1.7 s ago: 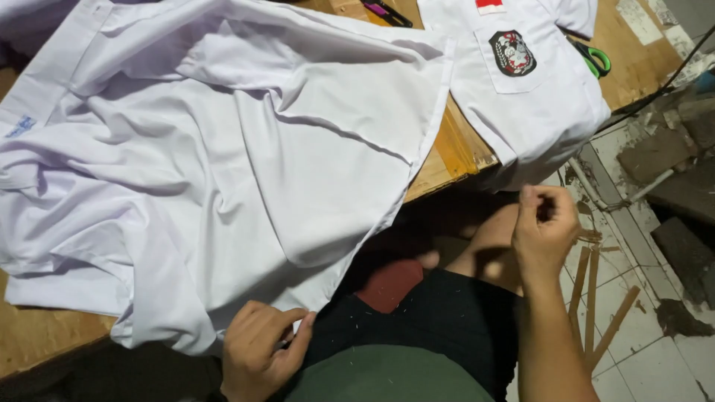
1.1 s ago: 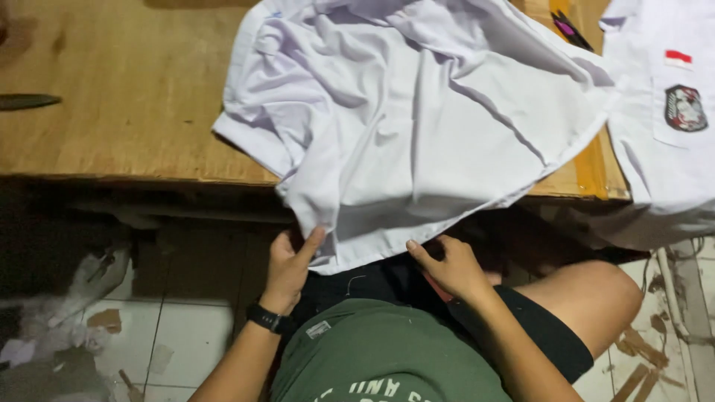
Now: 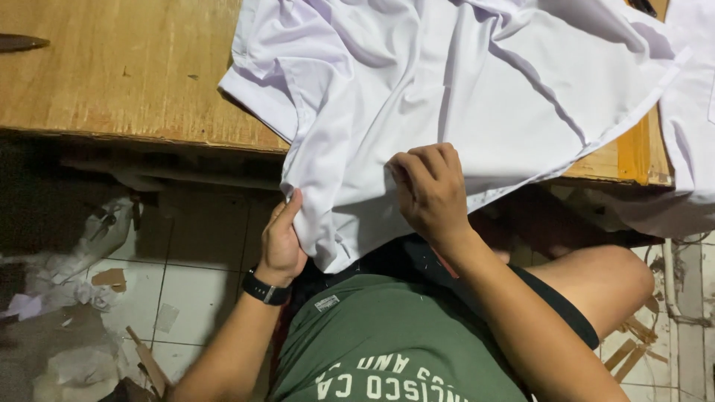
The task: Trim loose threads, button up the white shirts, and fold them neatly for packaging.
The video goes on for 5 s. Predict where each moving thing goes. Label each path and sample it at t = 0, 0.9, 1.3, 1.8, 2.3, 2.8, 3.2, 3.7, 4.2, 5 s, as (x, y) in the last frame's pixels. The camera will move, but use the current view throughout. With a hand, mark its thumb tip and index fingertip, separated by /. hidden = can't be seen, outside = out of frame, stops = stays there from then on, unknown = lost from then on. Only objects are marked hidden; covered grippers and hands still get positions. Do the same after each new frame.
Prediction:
white short-sleeved uniform shirt: (419, 89) (424, 95) (427, 98) (427, 95) (434, 89) (437, 90) (411, 108) (446, 61) (466, 75) (462, 79)
left hand: (297, 182)/(319, 190) (303, 182)/(339, 170) (312, 188)/(347, 176) (286, 209)/(281, 167) (355, 212)/(402, 181) (279, 43)/(249, 35) (292, 105)/(268, 114) (309, 7)/(288, 30) outside (359, 25)/(335, 2)
right hand: (395, 161)/(392, 163) (393, 248)/(396, 232) (397, 238)/(395, 233) (461, 233)/(472, 205) (435, 237)/(430, 218) (458, 177)/(453, 146) outside outside (528, 64)/(542, 42) (628, 67)/(692, 7)

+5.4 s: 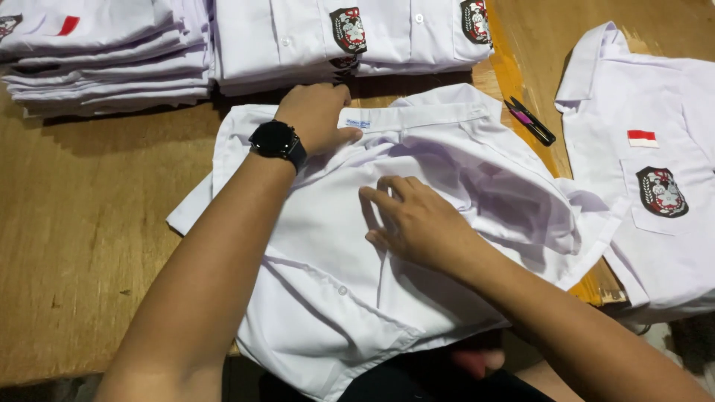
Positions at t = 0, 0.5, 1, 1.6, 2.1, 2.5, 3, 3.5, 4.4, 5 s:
white short-sleeved uniform shirt: (369, 240) (375, 227) (379, 222) (354, 220) (353, 228) (358, 228) (355, 239) (354, 233) (356, 230) (358, 238)
left hand: (360, 133)/(344, 105) (364, 190)/(367, 161) (407, 82)/(412, 82) (364, 143)/(375, 104) (231, 152)/(194, 143) (207, 154)/(199, 153) (347, 164)/(322, 156) (331, 168)/(356, 136) (354, 141)/(339, 148) (363, 159)/(359, 169)
right hand: (371, 236)/(364, 199) (432, 255)/(427, 212) (581, 262)/(596, 237) outside/(448, 376) (403, 226)/(418, 183) (415, 125)/(421, 120) (373, 124)/(374, 128) (375, 136)/(379, 150) (367, 150)/(371, 152) (372, 154)/(375, 157)

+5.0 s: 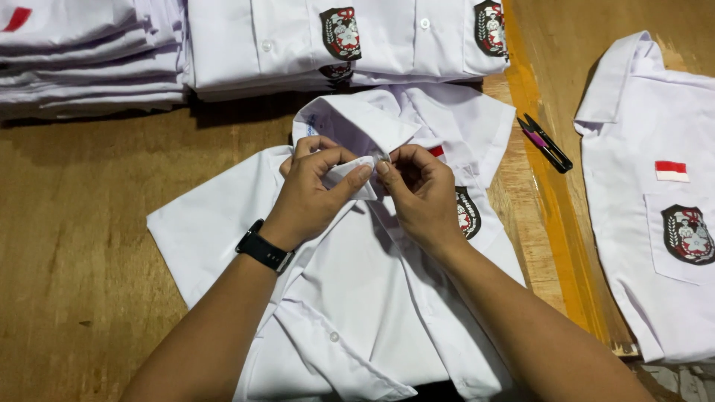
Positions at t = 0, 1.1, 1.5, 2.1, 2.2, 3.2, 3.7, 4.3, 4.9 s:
left hand: (367, 168)/(362, 177) (366, 161)/(369, 174) (367, 160)/(370, 172) (367, 163)/(368, 178) (366, 165)/(368, 182) (355, 148)/(318, 93) (360, 170)/(368, 149) (364, 170)/(373, 150) (368, 166)/(370, 151)

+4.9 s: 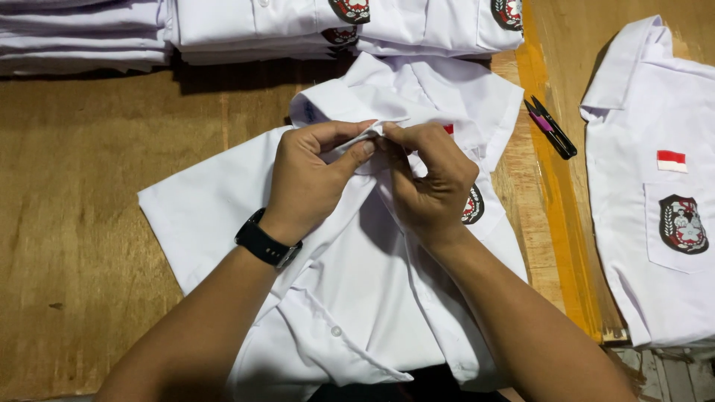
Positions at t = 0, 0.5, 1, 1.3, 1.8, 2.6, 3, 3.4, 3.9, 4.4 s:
left hand: (375, 143)/(377, 126) (371, 148)/(376, 129) (367, 136)/(370, 143) (354, 127)/(360, 135) (360, 136)/(344, 131) (366, 138)/(324, 124) (351, 133)/(310, 121) (354, 139)/(314, 126) (372, 143)/(364, 156) (367, 151)/(326, 122)
right hand: (382, 134)/(382, 132) (383, 137)/(376, 136) (374, 145)/(359, 154) (368, 155)/(359, 155) (368, 157)/(374, 154) (383, 155)/(383, 154) (374, 157)/(373, 156) (372, 166)/(372, 162) (376, 161)/(384, 172) (369, 168)/(386, 176)

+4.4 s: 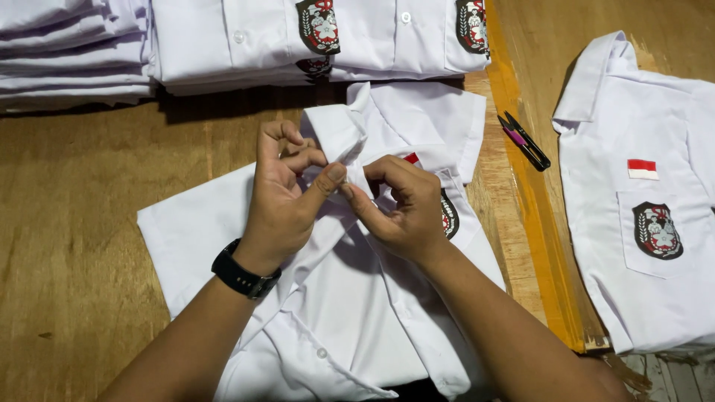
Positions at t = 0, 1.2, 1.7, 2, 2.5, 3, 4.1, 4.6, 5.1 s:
left hand: (341, 168)/(301, 141) (337, 169)/(303, 156) (345, 171)/(306, 158) (349, 174)/(308, 148) (350, 188)/(307, 152) (346, 191)/(309, 156) (347, 175)/(310, 152) (353, 176)/(311, 156) (346, 187)/(313, 150)
right hand: (345, 184)/(362, 191) (351, 187)/(365, 196) (354, 178)/(361, 196) (359, 166)/(353, 190) (353, 173)/(353, 197) (355, 173)/(354, 198) (359, 174)/(360, 162) (361, 167)/(362, 169) (358, 174)/(361, 168)

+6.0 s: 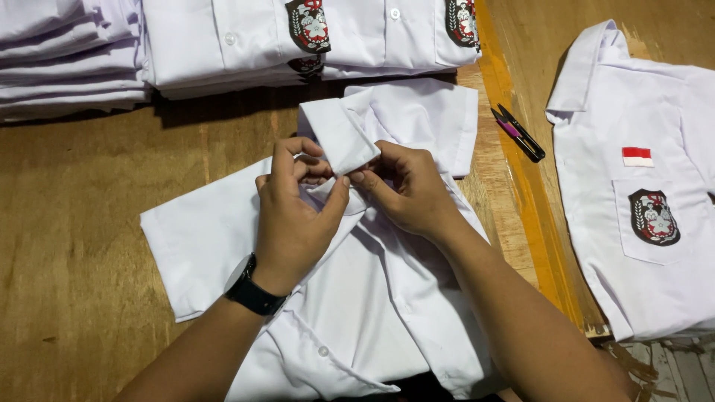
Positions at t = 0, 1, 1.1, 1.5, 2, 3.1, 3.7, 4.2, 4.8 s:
left hand: (343, 182)/(316, 158) (336, 171)/(304, 147) (338, 171)/(306, 145) (360, 189)/(340, 159) (368, 190)/(316, 136) (338, 200)/(332, 137) (362, 194)/(342, 139) (343, 193)/(339, 132) (353, 231)/(320, 127)
right hand: (355, 173)/(357, 178) (353, 176)/(359, 183) (353, 177)/(359, 186) (385, 148)/(383, 164) (367, 160)/(370, 120) (352, 189)/(354, 140) (365, 168)/(365, 160) (451, 116)/(474, 75) (420, 147)/(409, 144)

